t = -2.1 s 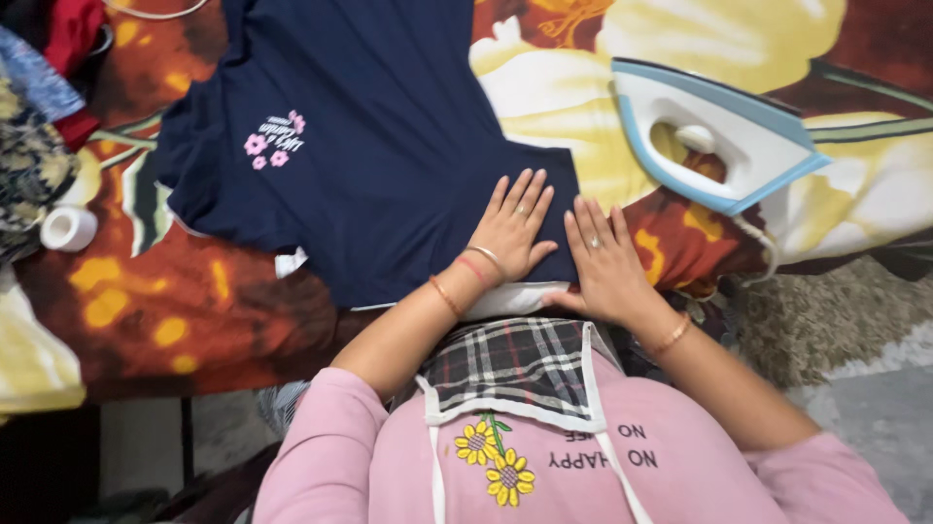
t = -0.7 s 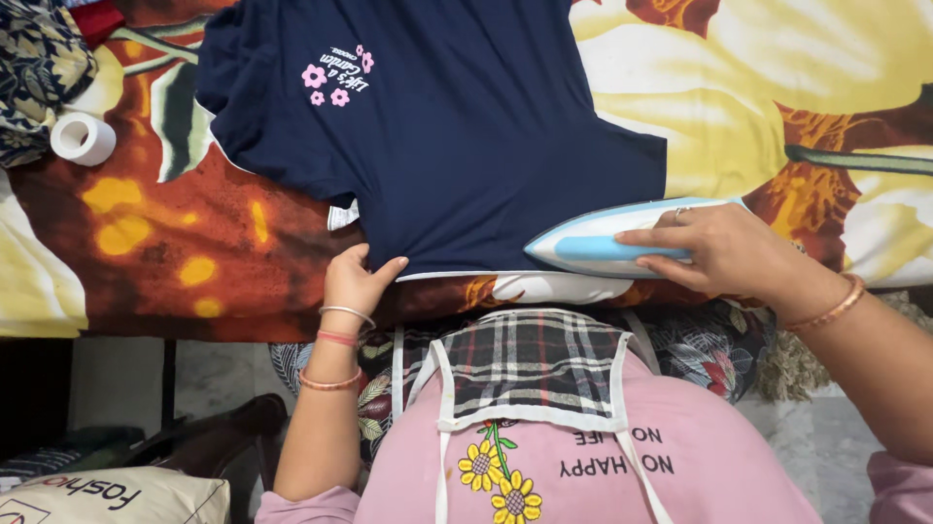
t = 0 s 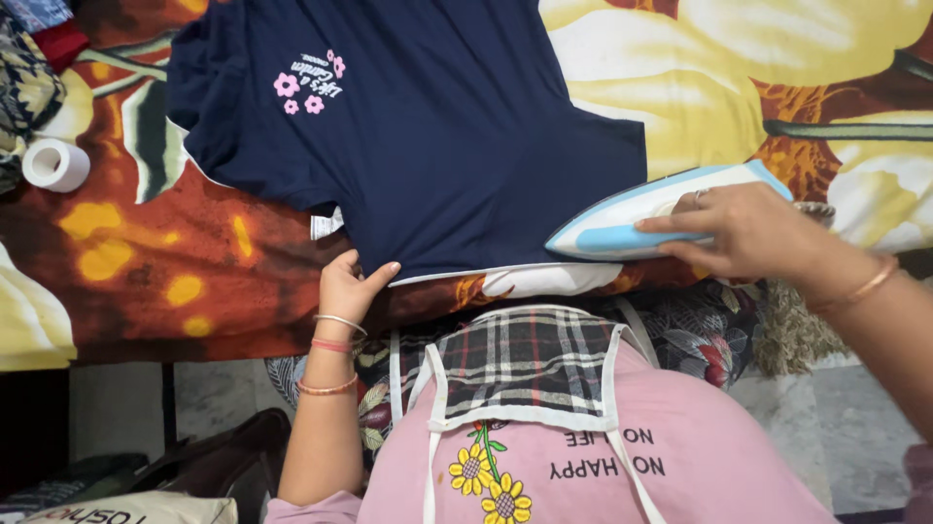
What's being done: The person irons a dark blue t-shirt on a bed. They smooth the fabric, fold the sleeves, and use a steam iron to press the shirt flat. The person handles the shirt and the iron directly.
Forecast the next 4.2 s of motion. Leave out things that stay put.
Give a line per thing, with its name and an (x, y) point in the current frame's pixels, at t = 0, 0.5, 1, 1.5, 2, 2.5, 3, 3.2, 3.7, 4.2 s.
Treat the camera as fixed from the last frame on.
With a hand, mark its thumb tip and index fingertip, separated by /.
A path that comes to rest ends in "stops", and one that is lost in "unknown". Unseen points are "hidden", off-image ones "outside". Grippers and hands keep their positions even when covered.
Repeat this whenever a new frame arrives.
dark blue t-shirt: (408, 131) (415, 126) (419, 124) (420, 108) (420, 108) (420, 108) (420, 108) (415, 116) (410, 85) (400, 87)
blue and white steam iron: (668, 215) (607, 190) (622, 195) (675, 212) (654, 186) (688, 203) (568, 220) (614, 224) (770, 174) (829, 80)
left hand: (396, 266)/(379, 265) (400, 263)/(384, 261) (400, 260)/(382, 260) (452, 238)/(417, 198) (576, 243)/(570, 179) (570, 262)/(567, 205) (440, 271)/(434, 249) (472, 288)/(476, 272) (549, 259)/(563, 237) (462, 273)/(488, 256)
right hand: (662, 254)/(631, 226) (598, 219)/(574, 191) (619, 208)/(602, 180) (676, 222)/(663, 192) (646, 166)/(657, 129) (711, 190)/(712, 156) (563, 249)/(541, 222) (606, 252)/(586, 220) (794, 182)/(791, 140) (552, 149)/(558, 95)

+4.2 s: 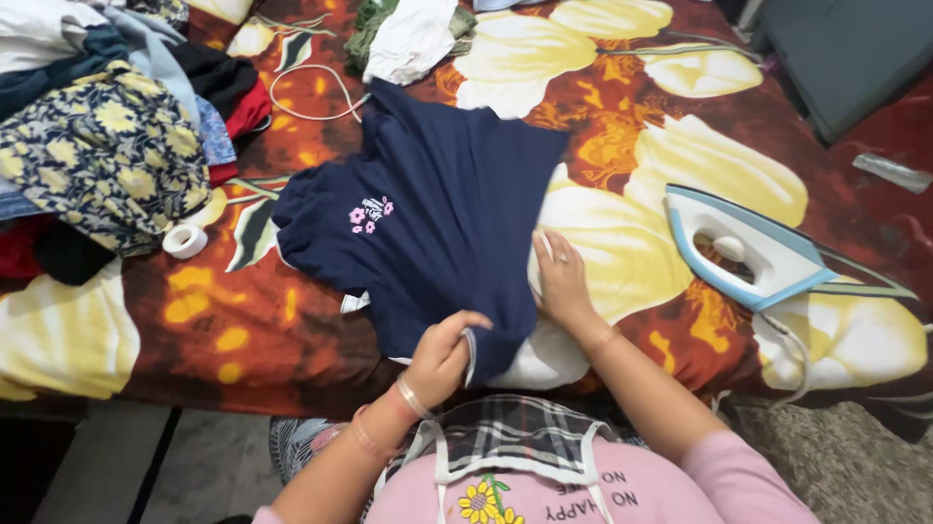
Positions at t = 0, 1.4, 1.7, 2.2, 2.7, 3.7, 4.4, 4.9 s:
dark blue t-shirt: (437, 226) (515, 5) (503, 211) stops
white charger with cable: (318, 95) (318, 95) (318, 95) (318, 95) outside outside (118, 260) (92, 253)
left hand: (465, 338)/(485, 327) (225, 19)/(257, 13) (309, 279)/(332, 269) (355, 166)/(351, 157) (378, 136)/(370, 104) (310, 84)/(293, 105) (122, 185)/(105, 177) unknown
right hand: (540, 273)/(543, 237) outside (693, 318)/(690, 309) (534, 283)/(531, 268) (554, 288)/(551, 274) (551, 271)/(549, 255) (552, 260)/(552, 253) (325, 319)/(292, 267)

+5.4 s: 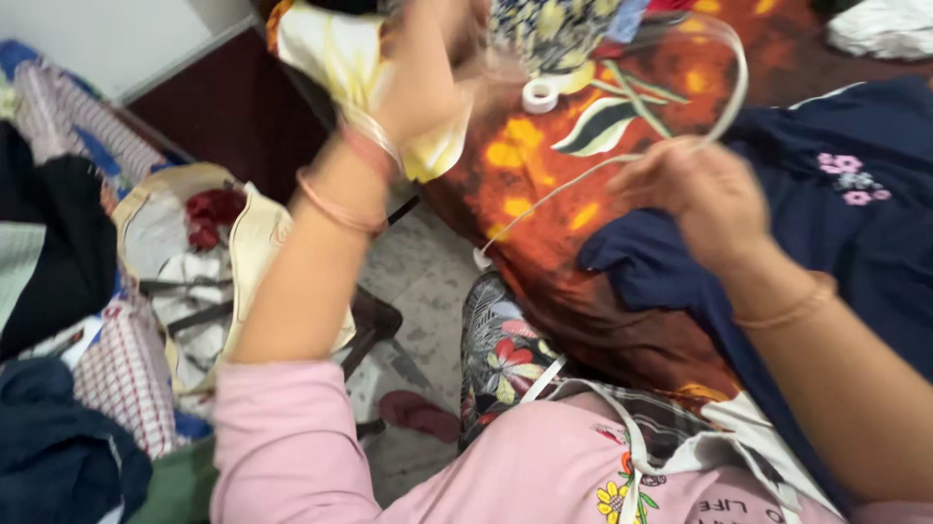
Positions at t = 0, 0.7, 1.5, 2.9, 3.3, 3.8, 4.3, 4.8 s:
dark blue t-shirt: (831, 247) (831, 247) (831, 247) (831, 247) (831, 247) (869, 321) (819, 307) (817, 291)
white charger with cable: (649, 146) (703, 230) (840, 304) (813, 490) outside outside stops
left hand: (516, 108)/outside (605, 191)/(598, 219) (697, 221)/(680, 270) (702, 491)/(714, 477) (725, 298)/(731, 251) (608, 274)/(587, 236) (595, 235)/(582, 193) (675, 402)/(728, 402)
right hand: (678, 152)/(645, 169) (691, 338)/(705, 266) (724, 365)/(750, 318) outside/(691, 451) outside outside (795, 475)/(788, 434) (776, 440)/(802, 408)

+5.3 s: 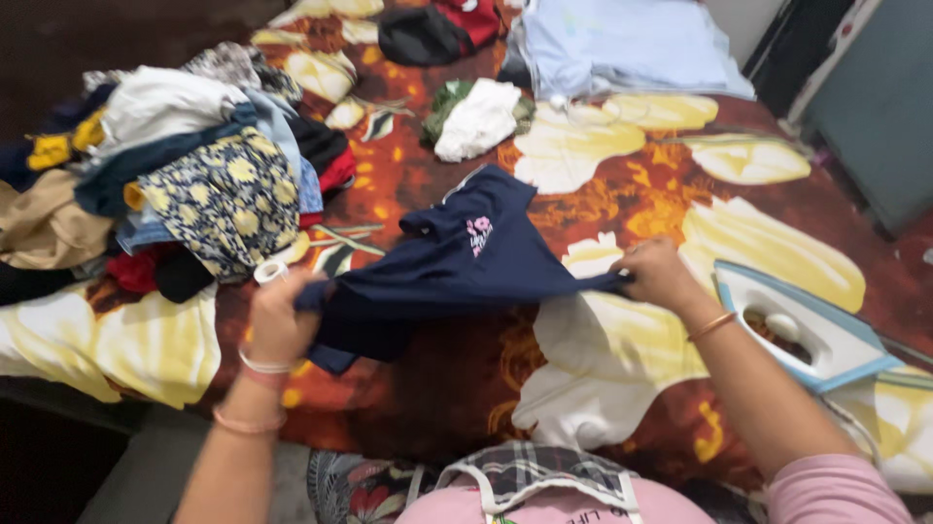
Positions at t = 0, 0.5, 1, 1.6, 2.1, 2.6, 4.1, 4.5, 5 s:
dark blue t-shirt: (459, 269) (518, 84) (574, 147) (555, 96) (579, 70) (512, 165) (514, 293) stops
left hand: (324, 288)/(324, 279) outside outside outside outside (352, 225)/(361, 218) (426, 457)/(438, 438) (424, 464)/(429, 457) (442, 470)/(442, 463)
right hand: (621, 282)/(617, 273) outside outside outside outside (735, 190)/(723, 186) (649, 476)/(635, 459) (666, 457)/(664, 450) (639, 491)/(636, 476)

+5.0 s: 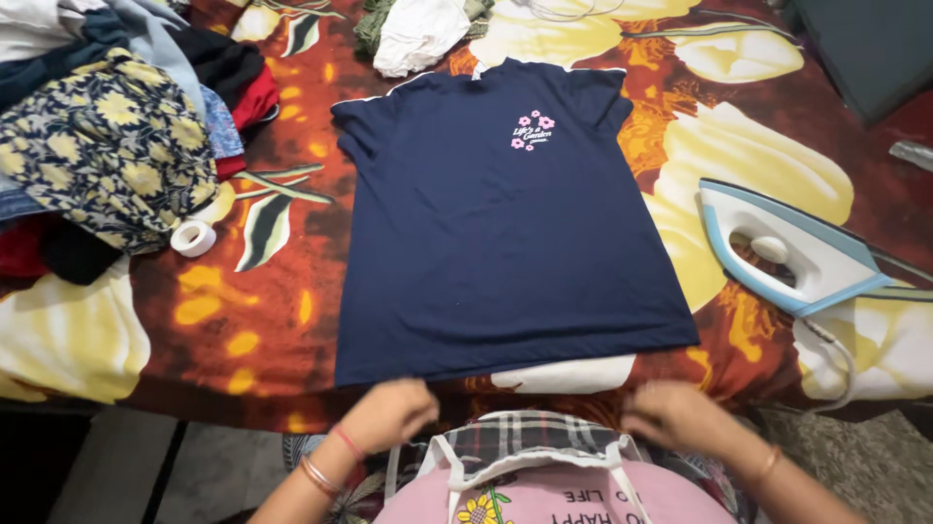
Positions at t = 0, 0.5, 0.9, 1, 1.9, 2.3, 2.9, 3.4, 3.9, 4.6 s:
blue and white steam iron: (783, 249) (783, 249) (783, 249) (783, 249) (783, 249) (783, 249) (783, 249) (783, 249) (782, 254) (616, 237)
left hand: (430, 413)/(429, 407) (414, 204)/(395, 177) (436, 162)/(428, 136) (451, 158)/(437, 129) (459, 310)/(420, 271) (435, 336)/(399, 290) (449, 406)/(448, 355) (516, 380)/(530, 336) (574, 385)/(596, 345) (497, 279)/(483, 239)
right hand: (631, 417)/(627, 402) (546, 194)/(548, 161) (525, 145)/(528, 114) (519, 161)/(526, 130) (522, 288)/(548, 240) (512, 322)/(512, 267) (491, 362)/(466, 325) (586, 323)/(580, 276) (734, 298)/(742, 272) (626, 214)/(623, 187)

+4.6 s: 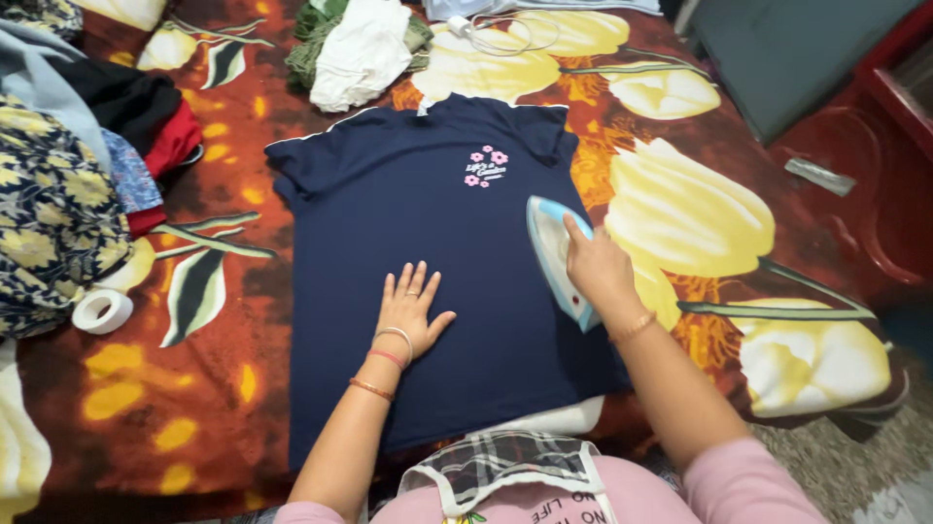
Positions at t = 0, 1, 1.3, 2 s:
blue and white steam iron: (564, 262) (574, 214) (599, 256) (579, 222)
right hand: (572, 241)/(567, 215) (587, 196)/(578, 171) (607, 235)/(600, 207) (585, 206)/(588, 174)

